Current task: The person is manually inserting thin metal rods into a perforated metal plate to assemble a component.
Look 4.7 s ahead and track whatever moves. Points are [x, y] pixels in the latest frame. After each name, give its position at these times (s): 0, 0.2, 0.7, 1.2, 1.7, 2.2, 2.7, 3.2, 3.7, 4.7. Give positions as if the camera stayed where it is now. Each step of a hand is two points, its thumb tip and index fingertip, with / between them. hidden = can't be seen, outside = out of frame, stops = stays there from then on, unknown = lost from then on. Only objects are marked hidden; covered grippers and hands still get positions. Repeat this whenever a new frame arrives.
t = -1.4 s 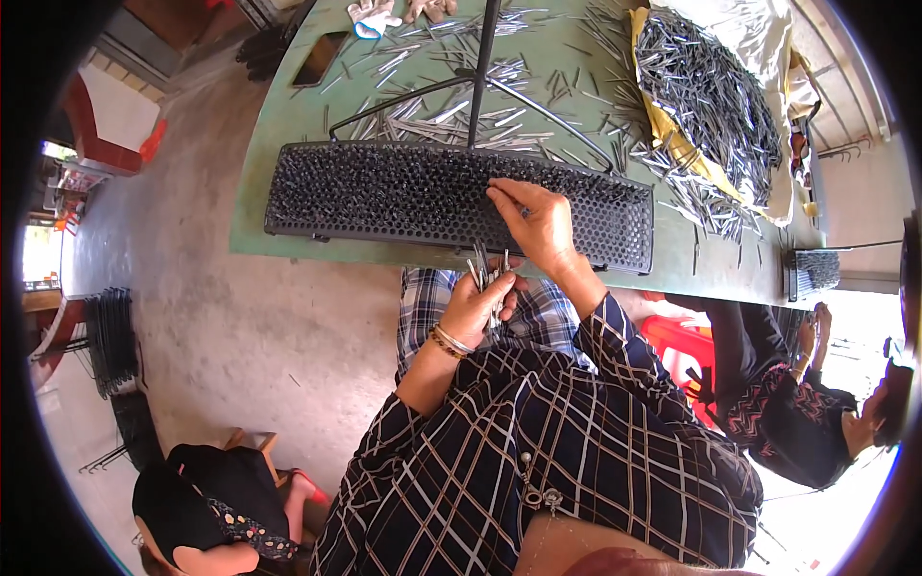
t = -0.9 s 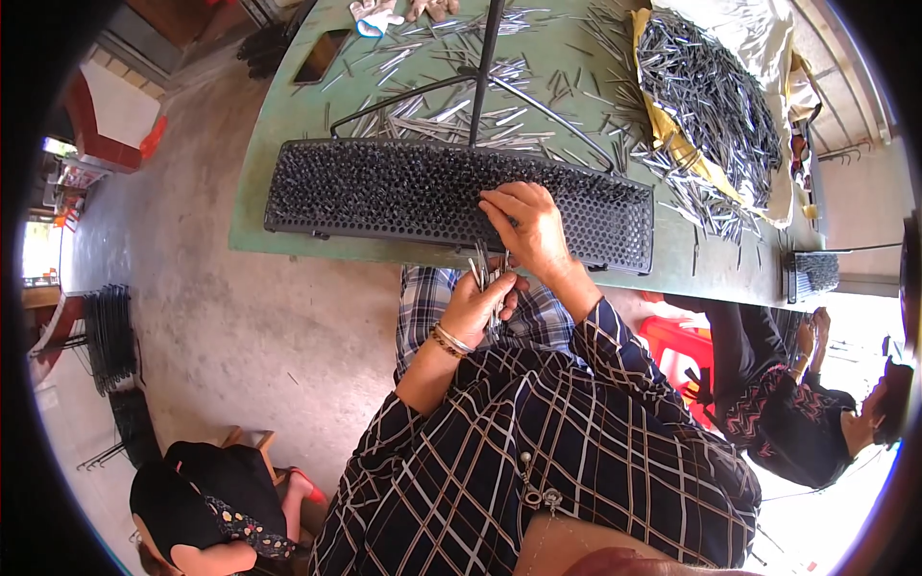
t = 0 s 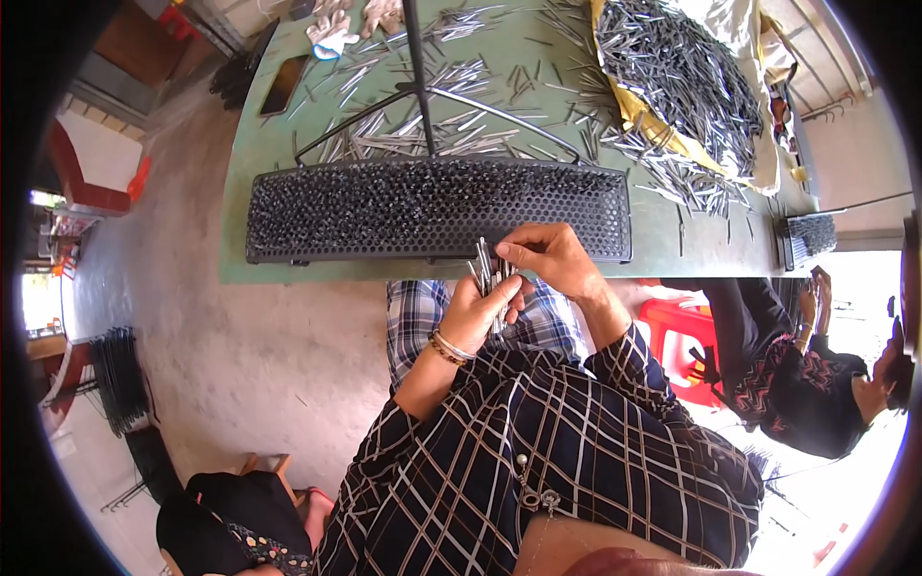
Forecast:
bundle of thin metal rods: [491, 279] [505, 280] [511, 289] [509, 279] [529, 280] [526, 285] [506, 320] [517, 278] [523, 268] [530, 270]
thin metal rod: [503, 265] [541, 218] hidden hidden hidden hidden hidden hidden hidden hidden
thin metal rod: hidden hidden hidden hidden [534, 254] [553, 180] hidden hidden hidden hidden
left hand: [514, 280]/[519, 277] [529, 278]/[537, 271] [532, 278]/[540, 275] [534, 280]/[542, 274] [554, 284]/[561, 278] [547, 285]/[554, 280] [527, 331]/[533, 324] [541, 275]/[549, 268] [548, 265]/[555, 257] [551, 268]/[560, 268]
right hand: [504, 252]/[502, 255] [549, 197]/[544, 196] [546, 187]/[548, 176] [536, 198]/[540, 185] [542, 238]/[537, 246] [559, 183]/[564, 172] [550, 191]/[556, 181] [549, 190]/[553, 183] [551, 211]/[550, 212] [558, 201]/[561, 188]

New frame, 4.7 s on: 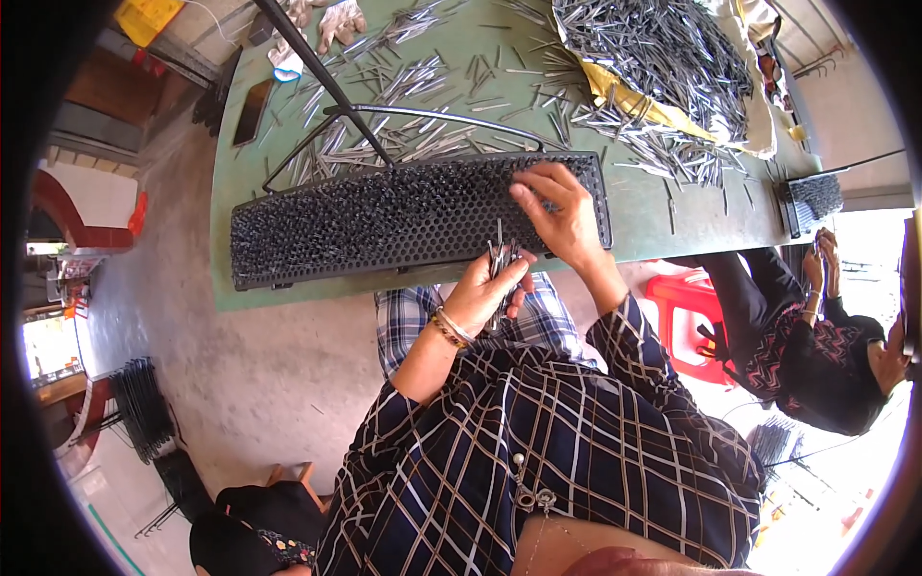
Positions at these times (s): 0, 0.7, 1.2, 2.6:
right hand: [519, 194]/[521, 179] [536, 174]/[537, 163] [526, 191]/[534, 187] [529, 190]/[531, 174]

